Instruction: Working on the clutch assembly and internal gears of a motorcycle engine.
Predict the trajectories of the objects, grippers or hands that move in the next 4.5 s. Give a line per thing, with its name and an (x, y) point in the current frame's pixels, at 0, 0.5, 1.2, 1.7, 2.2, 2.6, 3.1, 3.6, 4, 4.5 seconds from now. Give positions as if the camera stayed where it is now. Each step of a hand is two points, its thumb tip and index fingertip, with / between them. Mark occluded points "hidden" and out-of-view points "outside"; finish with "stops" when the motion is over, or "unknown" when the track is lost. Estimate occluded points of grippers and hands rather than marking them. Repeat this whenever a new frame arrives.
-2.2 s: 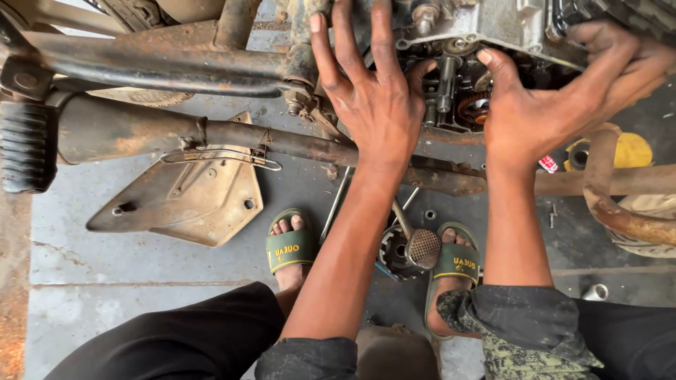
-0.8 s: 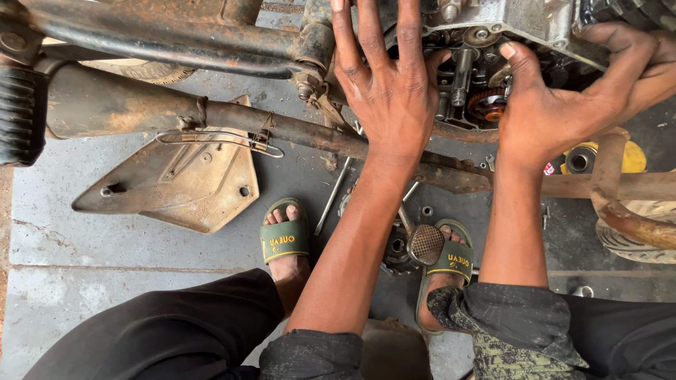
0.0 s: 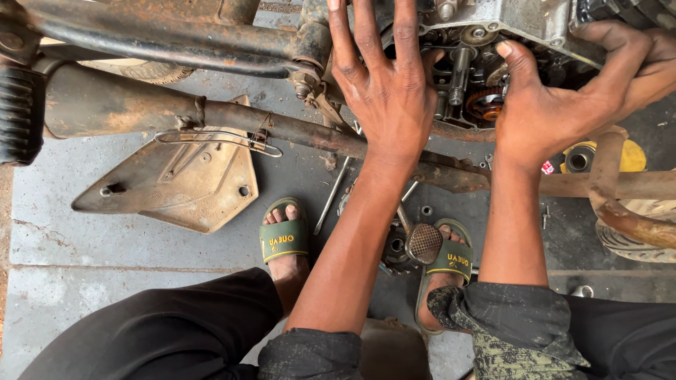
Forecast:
left hand: (426, 41)/outside (414, 47)/outside (408, 49)/(402, 2) (419, 47)/(402, 3) (416, 48)/(402, 4) (421, 47)/(402, 5) (413, 46)/(402, 5) (409, 53)/(403, 5) (386, 46)/outside (426, 43)/outside
right hand: (498, 60)/(584, 39) (488, 65)/(584, 40) (498, 58)/(583, 41) (499, 57)/(579, 44) (496, 56)/(582, 41) (490, 53)/(579, 43) (494, 60)/(580, 40) (487, 63)/(577, 45) (487, 51)/(633, 26) (483, 63)/(594, 42)

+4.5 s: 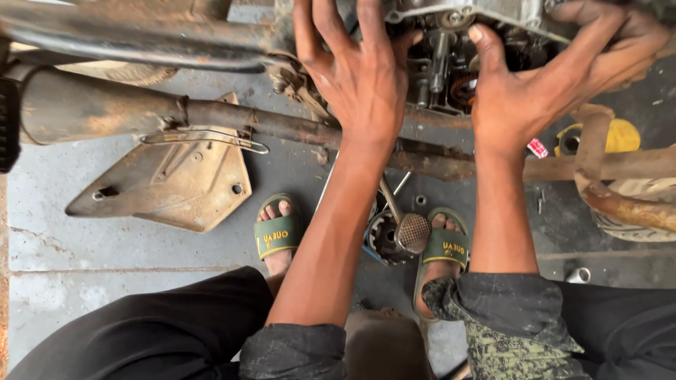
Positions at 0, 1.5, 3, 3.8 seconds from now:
left hand: (406, 31)/outside (425, 26)/outside (417, 47)/outside (422, 48)/outside
right hand: (462, 48)/(574, 20) (504, 31)/(539, 29) (474, 34)/(541, 22) (485, 29)/(542, 33)

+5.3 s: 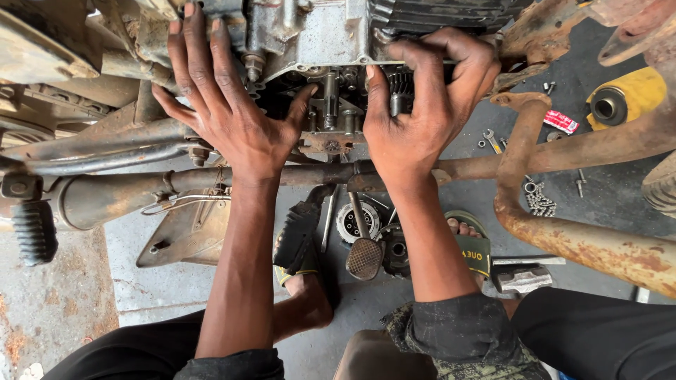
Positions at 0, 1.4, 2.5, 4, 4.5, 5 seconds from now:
left hand: (314, 83)/(213, 31) (297, 83)/(215, 38) (297, 85)/(222, 42) (298, 89)/(227, 39) (298, 87)/(226, 38) (315, 90)/(228, 40)
right hand: (370, 64)/(391, 51) (369, 74)/(393, 69) (374, 73)/(397, 69) (362, 76)/(397, 67) stops

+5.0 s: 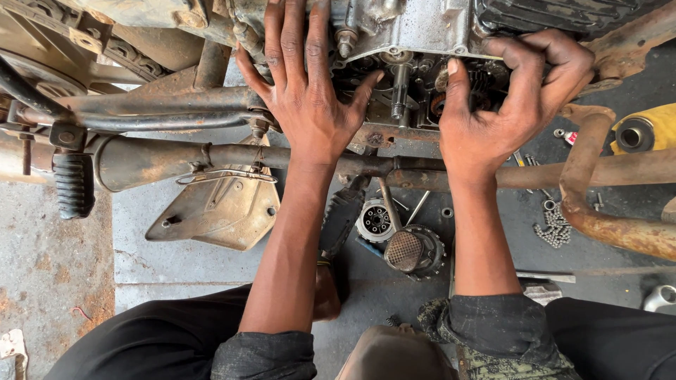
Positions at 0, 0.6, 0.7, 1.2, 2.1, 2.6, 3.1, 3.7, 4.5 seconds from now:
left hand: (383, 70)/(316, 6) (381, 71)/(318, 4) (381, 71)/(318, 4) (381, 73)/(317, 7) (374, 53)/(312, 8) (376, 59)/(315, 7) stops
right hand: (445, 55)/(486, 52) (447, 53)/(488, 50) (448, 53)/(488, 49) (446, 58)/(488, 52) (396, 70)/(482, 42) (391, 76)/(487, 43) (402, 71)/(479, 45) (423, 66)/(469, 65) (415, 92)/(421, 66)

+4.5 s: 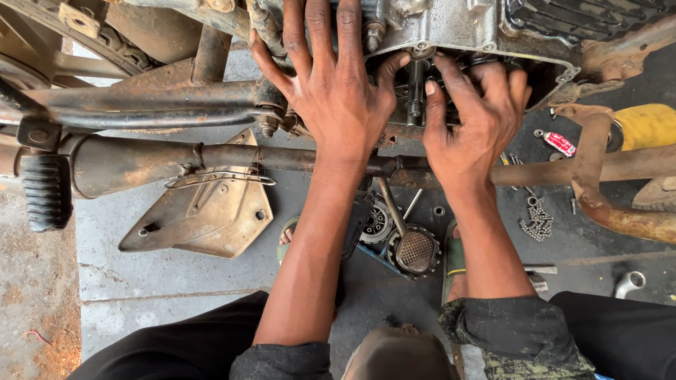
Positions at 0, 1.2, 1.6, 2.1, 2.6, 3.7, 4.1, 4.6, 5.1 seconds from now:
left hand: (400, 53)/outside (397, 50)/outside (400, 54)/outside (404, 50)/outside (406, 52)/outside (403, 62)/outside (405, 54)/outside (427, 56)/outside (424, 45)/outside
right hand: (432, 89)/(440, 62) (448, 99)/(438, 64) (449, 83)/(459, 56) (449, 86)/(455, 60) (447, 90)/(452, 59) (453, 70)/(470, 55) (442, 81)/(458, 52) (441, 81)/(457, 74) (444, 51)/(470, 93)

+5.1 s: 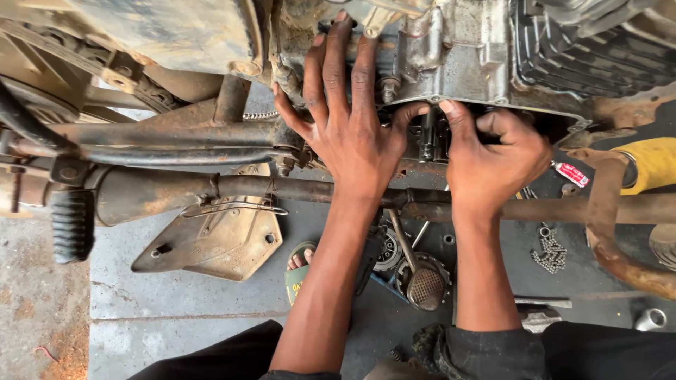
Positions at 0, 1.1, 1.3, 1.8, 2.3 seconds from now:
left hand: (429, 95)/(364, 37) (432, 129)/(412, 120) (450, 118)/(417, 117) (435, 123)/(419, 115) (453, 15)/(455, 3)
right hand: (449, 98)/(474, 138) (459, 159)/(466, 147) (459, 171)/(461, 159) (458, 173)/(461, 164) (459, 154)/(465, 144)

